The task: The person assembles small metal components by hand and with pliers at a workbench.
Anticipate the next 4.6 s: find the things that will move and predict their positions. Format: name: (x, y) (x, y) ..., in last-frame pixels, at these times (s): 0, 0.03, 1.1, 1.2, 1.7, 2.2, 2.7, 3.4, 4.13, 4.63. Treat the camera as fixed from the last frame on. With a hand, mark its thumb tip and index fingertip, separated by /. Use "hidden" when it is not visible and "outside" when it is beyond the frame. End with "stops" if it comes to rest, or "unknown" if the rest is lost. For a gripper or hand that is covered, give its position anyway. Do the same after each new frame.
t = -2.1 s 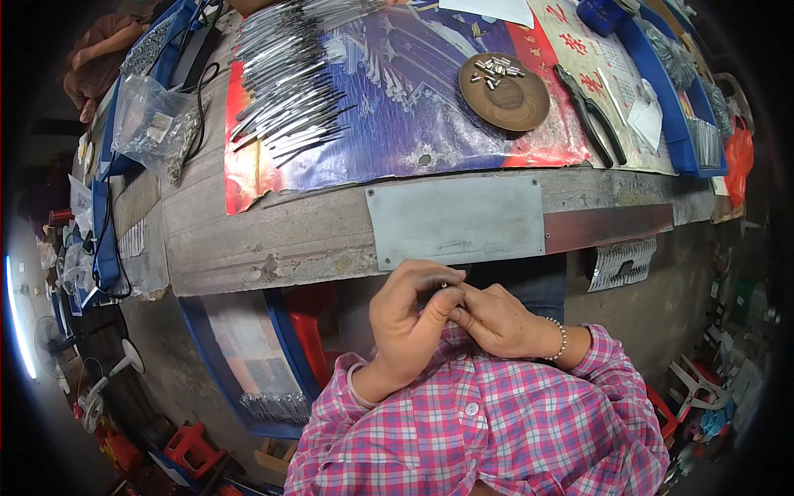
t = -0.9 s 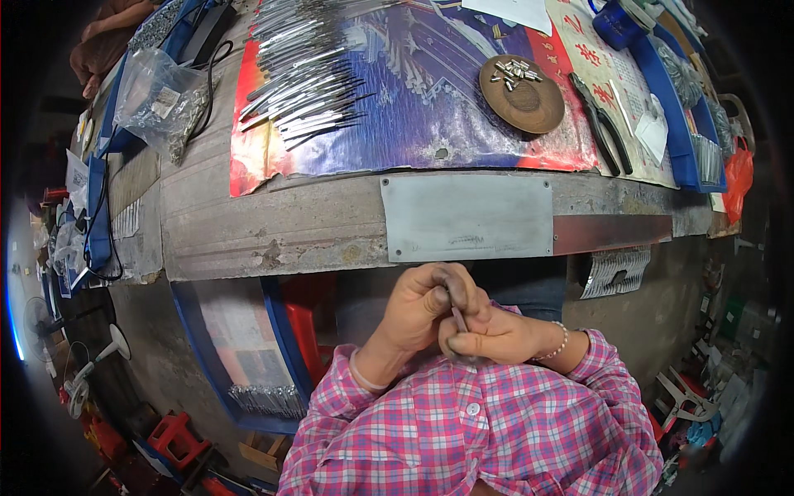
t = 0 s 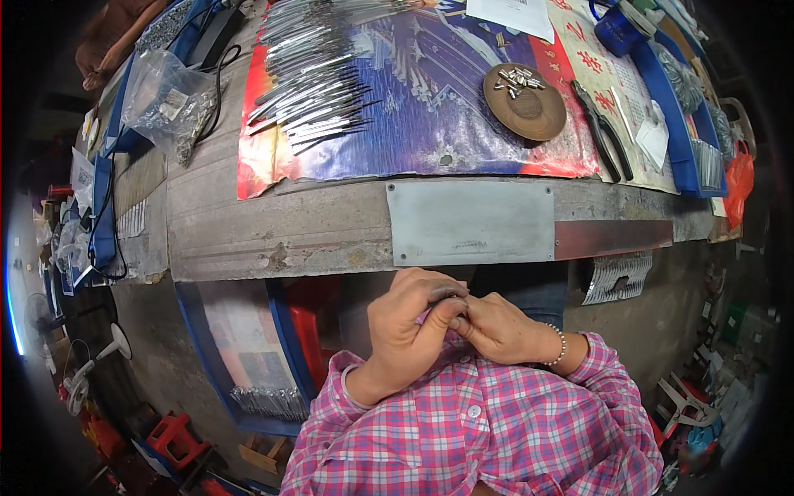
metal tweezers: hidden hidden (457, 334) (457, 309) (481, 332) (489, 315) stops
small dark sandpaper piece: hidden hidden (472, 371) (469, 356) (491, 297) (500, 297) (501, 273) (497, 275) (493, 284) (496, 291)
left hand: (460, 300)/(456, 292) (459, 300)/(457, 294) (434, 298)/(445, 317) (449, 291)/(463, 304) (481, 312)/(497, 326) (490, 321)/(498, 343) (484, 311)/(491, 331) (486, 317)/(493, 336) stops
right hand: (449, 323)/(445, 309) (451, 329)/(447, 318) (462, 356)/(470, 380) (454, 345)/(459, 371) (502, 298)/(491, 290) (496, 307)/(496, 302) (515, 270)/(501, 268) (509, 262)/(502, 264) (505, 274)/(499, 273) (510, 289)/(507, 281)

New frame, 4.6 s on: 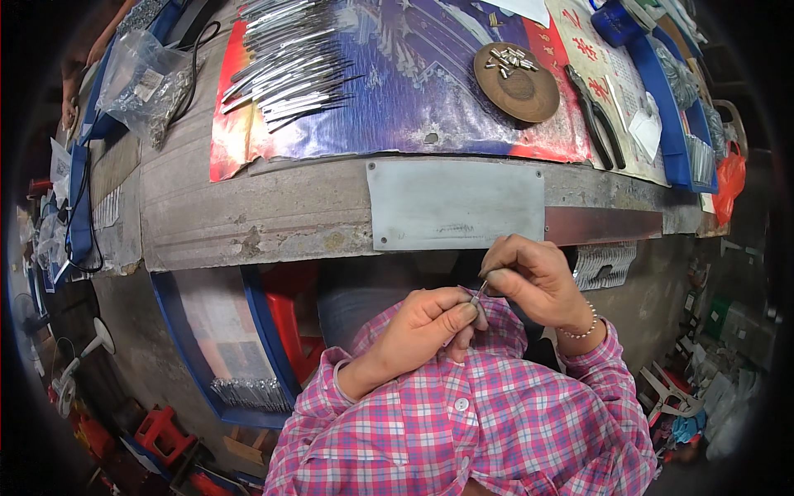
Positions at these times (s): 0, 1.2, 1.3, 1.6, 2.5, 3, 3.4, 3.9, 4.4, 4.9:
metal tweezers: (475, 299) (467, 268) (466, 270) (469, 279) (464, 282) (459, 276) (452, 284) (452, 303) (442, 319) (446, 265)
black-handled pliers: (593, 113) (519, 272) (513, 278) (503, 293) (497, 289) (492, 287) (487, 296) (487, 306) (488, 301) (481, 278)
left hand: (474, 307)/(479, 327) (460, 280)/(479, 290) (459, 282)/(479, 291) (464, 292)/(480, 301) (461, 290)/(465, 313) (469, 290)/(464, 297) (459, 298)/(456, 313) (442, 302)/(456, 329) (441, 298)/(457, 326) (450, 279)/(436, 283)
right hand: (501, 276)/(497, 268) (523, 323)/(506, 310) (518, 328)/(500, 314) (507, 339)/(489, 321) (495, 325)/(489, 305) (486, 321)/(485, 303) (483, 328)/(480, 308) (486, 338)/(481, 320) (487, 330)/(483, 315) (477, 313)/(478, 297)

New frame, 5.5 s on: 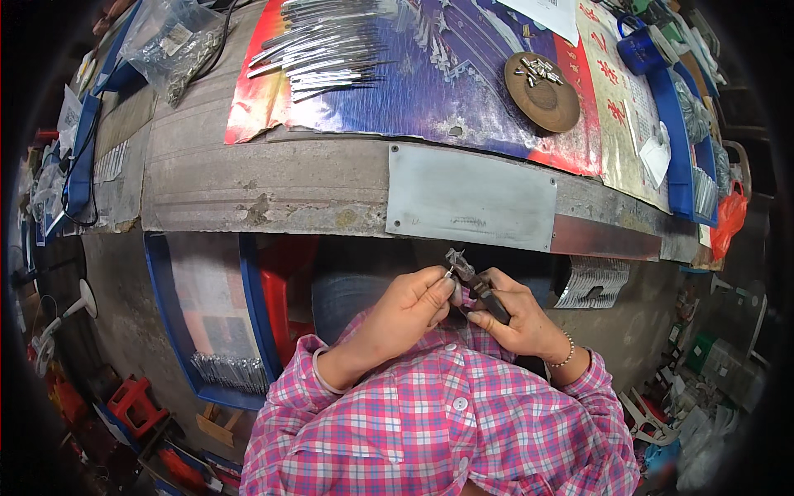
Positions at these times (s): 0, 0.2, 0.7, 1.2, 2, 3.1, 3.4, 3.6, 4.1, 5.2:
metal tweezers: (448, 275) (447, 268) (429, 245) (462, 264) (469, 280) (469, 292) (472, 296) (472, 298) (468, 295) (456, 297)
black-handled pliers: (480, 288) (479, 281) (511, 266) (611, 120) stops
small dark sandpaper piece: hidden hidden hidden hidden (485, 267) (485, 270) (490, 273) (509, 250) (482, 270) (517, 247)
left hand: (450, 283)/(456, 303) (450, 277)/(451, 294) (435, 261)/(457, 271) (454, 270)/(474, 279) (468, 282)/(465, 283) unknown
right hand: (472, 322)/(476, 307) (470, 317)/(473, 300) (503, 324)/(499, 309) (604, 130)/(623, 131) (489, 267)/(481, 265) (491, 271)/(486, 267) (489, 278)/(489, 273) (515, 253)/(510, 251) (482, 275)/(482, 272) (520, 247)/(513, 244)

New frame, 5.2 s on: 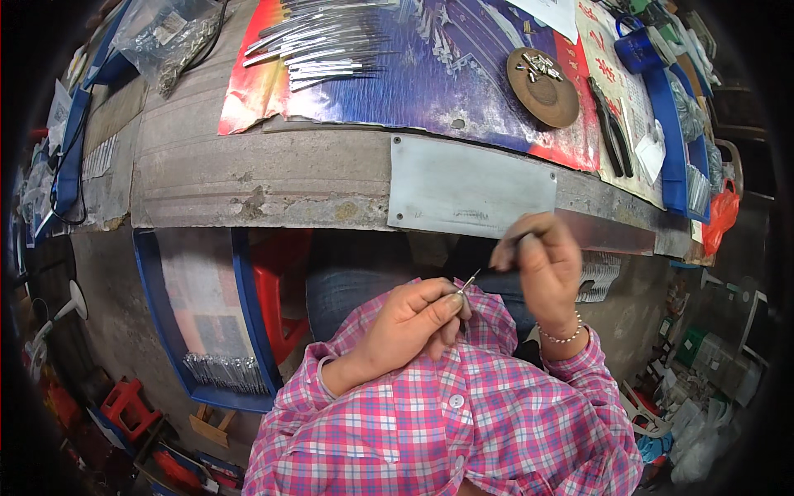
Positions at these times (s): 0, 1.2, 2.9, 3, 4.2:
metal tweezers: (460, 291) (228, 340) hidden hidden hidden
small dark sandpaper piece: (522, 241) (525, 204) hidden hidden (573, 211)
left hand: (456, 298)/(463, 316) (236, 336)/(234, 326) (227, 339)/(218, 341) (226, 341)/(218, 342) (392, 98)/(402, 77)
right hand: (526, 241)/(518, 238) (534, 198)/(524, 202) (433, 282)/(432, 272) (433, 282)/(432, 272) (560, 206)/(569, 199)

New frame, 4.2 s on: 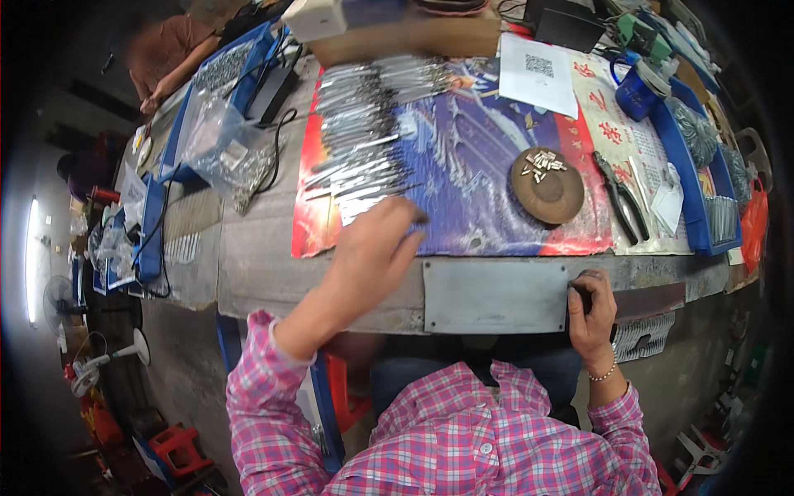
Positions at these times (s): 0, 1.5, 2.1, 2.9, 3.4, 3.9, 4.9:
small dark sandpaper piece: (582, 294) (561, 294) (561, 294) (543, 312) (528, 326) (498, 338) hidden
metal tweezers: hidden hidden hidden (503, 324) (479, 340) (490, 356) (490, 357)
left hand: (412, 236)/(417, 219) (434, 121)/(436, 117) (439, 90)/(443, 83) (504, 335)/(507, 303) (484, 335)/(495, 339) (492, 357)/(503, 361) (483, 357)/(496, 361)
right hand: (570, 292)/(577, 284) (553, 300)/(564, 291) (554, 296)/(564, 288) (490, 344)/(478, 342) (529, 322)/(522, 316) (500, 338)/(505, 326) (598, 473)/(596, 458)

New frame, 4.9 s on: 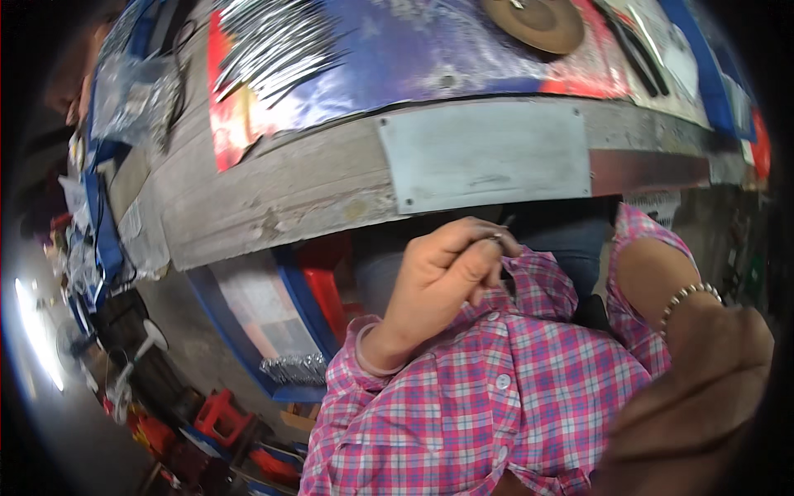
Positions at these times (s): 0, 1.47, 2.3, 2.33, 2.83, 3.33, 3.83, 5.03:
small dark sandpaper piece: hidden (548, 58) (556, 220) (556, 221) (534, 240) (518, 247) (542, 274) (504, 239)
metal tweezers: (496, 241) (484, 232) (527, 263) (527, 263) (523, 258) (510, 258) (520, 301) (473, 240)
left hand: (487, 243)/(506, 246) (479, 241)/(503, 224) (518, 270)/(536, 276) (517, 269)/(537, 276) (514, 263)/(532, 268) (517, 264)/(529, 267) (505, 273)/(543, 305) (487, 255)/(489, 245)
right hand: (674, 440)/(679, 423) (555, 67)/(555, 53) (570, 224)/(561, 213) (569, 226)/(561, 215) (538, 264)/(524, 247) (523, 252)/(524, 241) (553, 288)/(545, 270) (511, 248)/(503, 231)

